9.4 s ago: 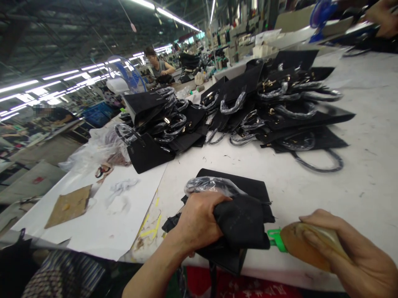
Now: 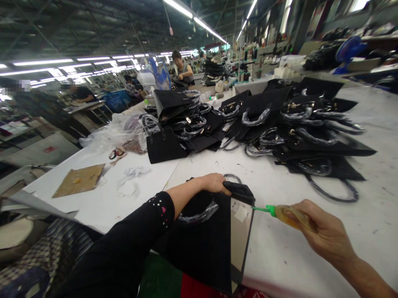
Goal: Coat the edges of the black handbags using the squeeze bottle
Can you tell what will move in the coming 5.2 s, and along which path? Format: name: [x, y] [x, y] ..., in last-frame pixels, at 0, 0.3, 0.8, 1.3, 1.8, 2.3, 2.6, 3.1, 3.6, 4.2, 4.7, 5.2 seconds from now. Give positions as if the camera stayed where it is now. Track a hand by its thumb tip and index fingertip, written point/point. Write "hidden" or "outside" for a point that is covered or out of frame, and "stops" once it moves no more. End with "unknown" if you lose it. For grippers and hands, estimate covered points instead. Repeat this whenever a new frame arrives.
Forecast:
amber squeeze bottle with green nozzle: [290, 218] [289, 220] [291, 221] [289, 221] [290, 221] [289, 221] [289, 219] [289, 216] [288, 219] [289, 221] [290, 232] [290, 244]
right hand: [290, 213]/[286, 215] [293, 217]/[285, 218] [290, 222]/[283, 218] [293, 222]/[284, 220] [293, 221]/[285, 216] [289, 219]/[283, 218] [290, 219]/[283, 215] [292, 220]/[285, 217] [291, 219]/[287, 219] [292, 222]/[289, 226] [293, 227]/[293, 236] [293, 239]/[287, 243]

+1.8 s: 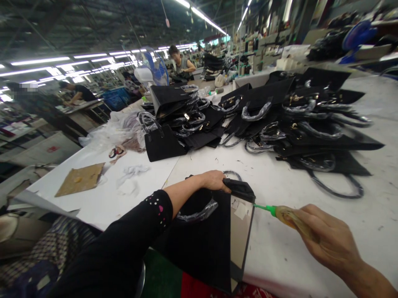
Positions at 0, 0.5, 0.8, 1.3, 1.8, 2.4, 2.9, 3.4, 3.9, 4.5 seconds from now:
amber squeeze bottle with green nozzle: [291, 219] [289, 219] [290, 217] [290, 214] [289, 216] [290, 219] [291, 231] [291, 242] [290, 244] [291, 252]
right hand: [294, 219]/[286, 214] [290, 217]/[284, 216] [291, 217]/[284, 212] [293, 218]/[286, 215] [292, 217]/[287, 217] [293, 220]/[289, 224] [294, 226]/[293, 234] [294, 238]/[288, 242] [294, 248]/[284, 247] [298, 264]/[287, 263]

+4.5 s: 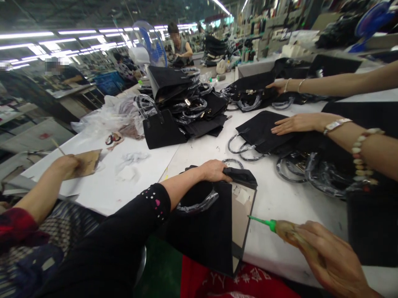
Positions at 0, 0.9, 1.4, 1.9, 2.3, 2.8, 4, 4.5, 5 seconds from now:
black handbag with plastic-wrapped handles: [208, 214] [210, 214] [210, 214] [207, 212] [203, 206] [198, 210] [208, 213] stops
amber squeeze bottle with green nozzle: [291, 233] [289, 247] [288, 265] [287, 258] [289, 259] [282, 260] [292, 264] [295, 263] [291, 263]
right hand: [297, 244]/[287, 243] [296, 257]/[285, 250] [298, 264]/[286, 258] [295, 262]/[286, 263] [295, 256]/[284, 259] [295, 262]/[281, 260] [301, 263]/[289, 259] [297, 260]/[295, 269] [296, 265]/[289, 269]

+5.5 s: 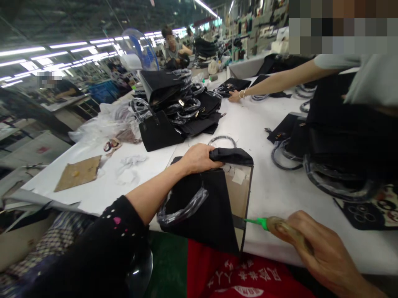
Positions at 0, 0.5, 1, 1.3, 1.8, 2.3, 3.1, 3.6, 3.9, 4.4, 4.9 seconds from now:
black handbag with plastic-wrapped handles: [208, 197] [207, 181] [207, 183] [208, 184] [206, 184] [207, 183] [206, 181] [207, 182] [207, 181] [207, 182] [203, 187]
amber squeeze bottle with green nozzle: [284, 231] [282, 200] [280, 199] [280, 203] [276, 203] [280, 196] [280, 206] [279, 213] [278, 217] [281, 214] [281, 212]
left hand: [222, 164]/[215, 163] [220, 168]/[212, 167] [215, 167]/[215, 168] [215, 168]/[214, 169] [212, 167]/[217, 169] [211, 165]/[213, 168] [211, 164]/[212, 167] [210, 166]/[214, 167] [209, 167]/[213, 169] [212, 168]/[216, 170] [206, 178]/[207, 183]
right hand: [286, 229]/[283, 236] [285, 196]/[280, 199] [281, 195]/[283, 204] [279, 196]/[282, 206] [280, 197]/[279, 209] [282, 194]/[282, 203] [284, 202]/[282, 211] [281, 205]/[281, 216] [281, 208]/[282, 219] stops

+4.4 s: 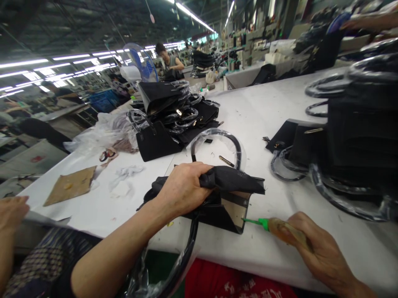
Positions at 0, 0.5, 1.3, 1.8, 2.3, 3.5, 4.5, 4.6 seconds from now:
black handbag with plastic-wrapped handles: [204, 197] [200, 204] [203, 214] [204, 222] [204, 229] [204, 242] [203, 246] [204, 245]
amber squeeze bottle with green nozzle: [284, 232] [283, 229] [283, 235] [285, 239] [297, 232] [287, 245] [284, 252] [290, 251]
left hand: [209, 182]/[214, 184] [203, 193]/[205, 199] [195, 214]/[211, 205] [195, 220]/[213, 216] [201, 227]/[213, 217] [221, 230]/[215, 223] [217, 233]/[217, 231] [219, 231]/[216, 229]
right hand: [285, 226]/[283, 236] [286, 227]/[285, 237] [285, 230]/[284, 242] [286, 226]/[289, 246] [297, 223]/[295, 228] [282, 234]/[289, 247] [287, 246]/[287, 259] [292, 244]/[295, 257]

